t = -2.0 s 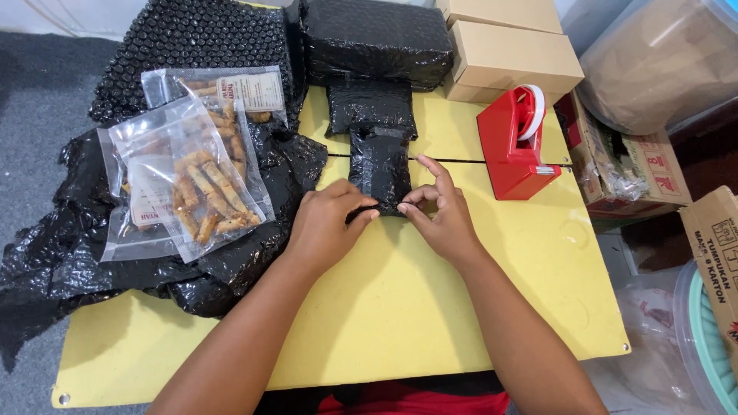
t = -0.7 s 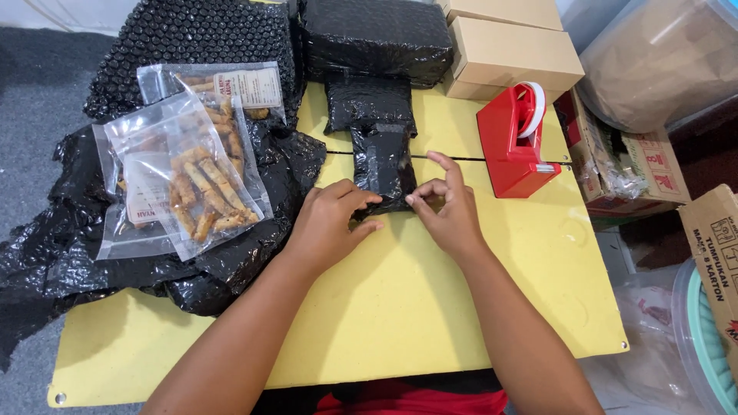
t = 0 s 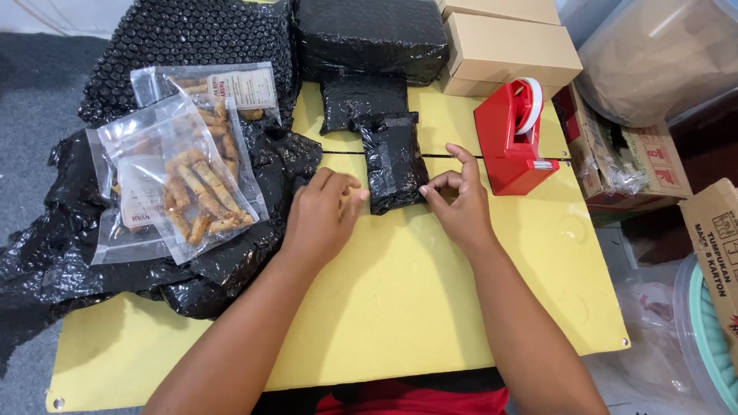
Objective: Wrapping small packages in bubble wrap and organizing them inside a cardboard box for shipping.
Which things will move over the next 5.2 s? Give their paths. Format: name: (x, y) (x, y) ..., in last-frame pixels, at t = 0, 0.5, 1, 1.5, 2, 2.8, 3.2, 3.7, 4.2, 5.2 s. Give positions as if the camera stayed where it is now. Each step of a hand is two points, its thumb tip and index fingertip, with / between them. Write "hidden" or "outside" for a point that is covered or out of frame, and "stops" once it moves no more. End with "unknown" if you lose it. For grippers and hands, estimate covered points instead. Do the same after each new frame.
left hand: (358, 200)/(357, 189) (374, 202)/(364, 191) (381, 188)/(368, 191) (376, 189)/(373, 152) (375, 190)/(380, 157) stops
right hand: (425, 191)/(446, 149) (422, 190)/(444, 147) (428, 187)/(450, 149) (423, 187)/(458, 148) (455, 161)/(455, 157) (413, 184)/(416, 183) (414, 185)/(424, 178) (407, 188)/(423, 186) (405, 188)/(416, 196) (401, 189)/(411, 198)

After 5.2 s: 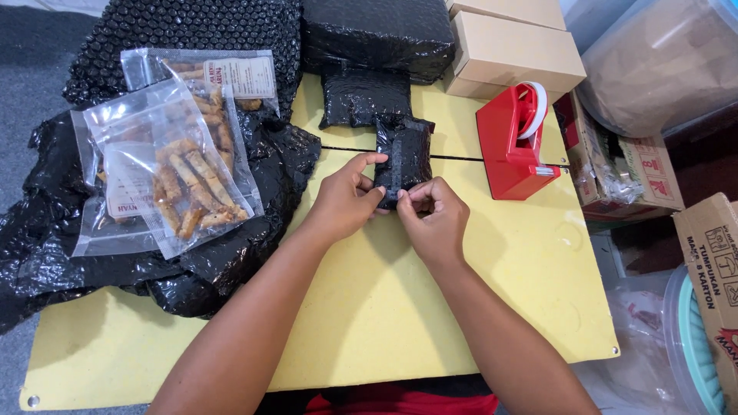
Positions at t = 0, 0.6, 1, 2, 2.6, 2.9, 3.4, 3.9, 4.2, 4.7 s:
left hand: (377, 191)/(384, 161) (378, 190)/(384, 161) (378, 188)/(383, 161) (379, 191)/(380, 156) (374, 191)/(373, 156) (375, 191)/(373, 155) (375, 191)/(371, 155) (373, 191)/(369, 155) (371, 189)/(369, 153) (372, 179)/(373, 145)
right hand: (403, 191)/(412, 201) (395, 198)/(411, 203) (396, 198)/(412, 200) (413, 186)/(416, 188) (412, 193)/(429, 188) (410, 195)/(424, 194) (424, 195)/(430, 187) (423, 198)/(430, 195) (428, 187)/(442, 174) (439, 181)/(445, 151)

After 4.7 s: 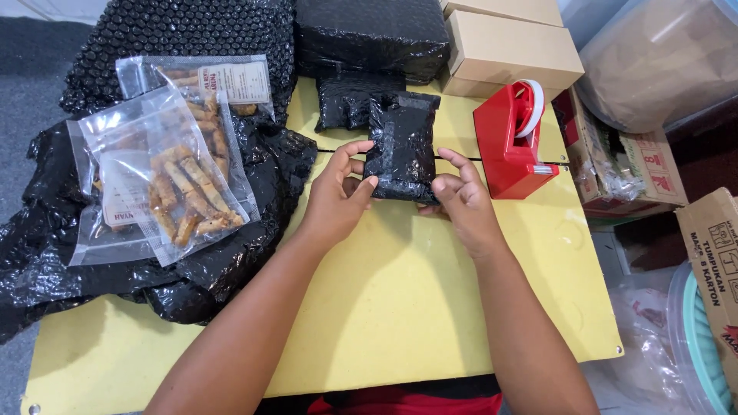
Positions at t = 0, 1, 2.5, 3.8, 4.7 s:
small black wrapped package: (402, 148) (400, 147) (427, 171) (421, 174) (412, 166)
left hand: (368, 181)/(369, 147) (390, 176)/(362, 140) (388, 199)/(385, 150) (388, 186)/(382, 162) (380, 171)/(376, 157)
right hand: (435, 182)/(441, 151) (414, 189)/(415, 177) (408, 196)/(406, 198) (395, 203)/(398, 205) (417, 196)/(407, 185)

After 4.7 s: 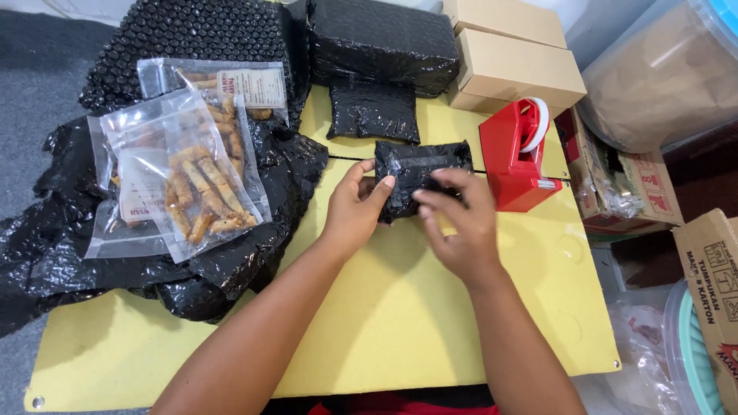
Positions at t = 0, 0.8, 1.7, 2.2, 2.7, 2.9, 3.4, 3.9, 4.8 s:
small black wrapped package: (422, 175) (422, 174) (394, 165) (419, 190) (399, 198) (400, 201) (397, 204) (397, 206) (401, 137)
left hand: (390, 179)/(385, 165) (397, 183)/(381, 147) (348, 151)/(347, 139) (370, 187)/(394, 180) (346, 190)/(364, 149) (349, 191)/(364, 138) (401, 206)/(391, 169) (400, 208)/(391, 173) (367, 151)/(354, 109)
right hand: (426, 204)/(418, 193) (478, 180)/(486, 154) (452, 189)/(444, 198) (476, 180)/(469, 186) (456, 192)/(454, 188) (447, 201)/(449, 189) (407, 218)/(410, 177) (404, 219)/(408, 178) (445, 161)/(457, 139)

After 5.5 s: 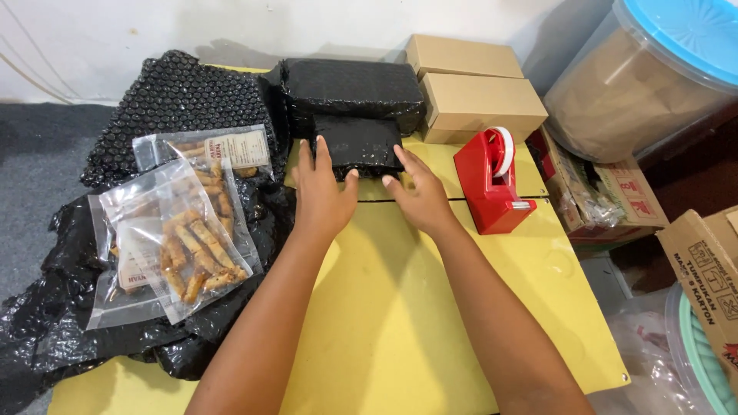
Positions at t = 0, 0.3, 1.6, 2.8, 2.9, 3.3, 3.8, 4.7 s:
black bubble wrap sheet: (190, 104) (190, 104) (190, 104) (229, 63) (255, 58) (327, 74) (397, 141) (403, 204)
left hand: (351, 174)/(319, 139) (359, 193)/(329, 152) (243, 175)/(214, 137) (253, 177)/(213, 129) (252, 177)/(206, 128) (244, 161)/(209, 133) (340, 149)/(290, 101) (347, 199)/(347, 190)
right hand: (388, 183)/(396, 146) (388, 184)/(390, 157) (268, 197)/(265, 174) (322, 80)/(310, 62) (345, 73)/(337, 53) (437, 121)/(438, 104) (449, 211)/(450, 204) (450, 209)/(443, 217)

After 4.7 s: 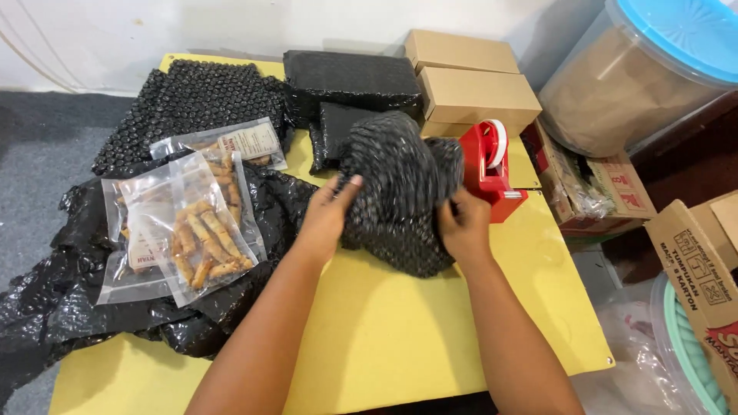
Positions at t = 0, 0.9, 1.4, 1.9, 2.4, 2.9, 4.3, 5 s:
small black wrapped package: (341, 124) (341, 124) (341, 124) (341, 124) (374, 145) (423, 165) (428, 169) (419, 166)
small black wrapped package: hidden hidden hidden hidden (381, 186) hidden (406, 184) (396, 136)
black bubble wrap sheet: (398, 190) (405, 217) (304, 245) (296, 231) stops
red tape dispenser: (490, 171) (490, 171) (490, 171) (490, 171) (490, 171) (490, 171) (490, 171) (507, 174)
left hand: (344, 184)/(344, 176) (370, 234)/(367, 213) (305, 229)/(281, 140) (336, 135)/(300, 119) (341, 149)/(335, 134) (379, 151)/(366, 137) (408, 165)/(386, 149) (400, 163)/(376, 150)
right hand: (443, 197)/(436, 205) (458, 185)/(455, 178) (355, 244)/(341, 199) (394, 153)/(394, 137) (406, 154)/(407, 159) (446, 176)/(459, 176) (485, 185)/(501, 167) (496, 197)/(545, 179)

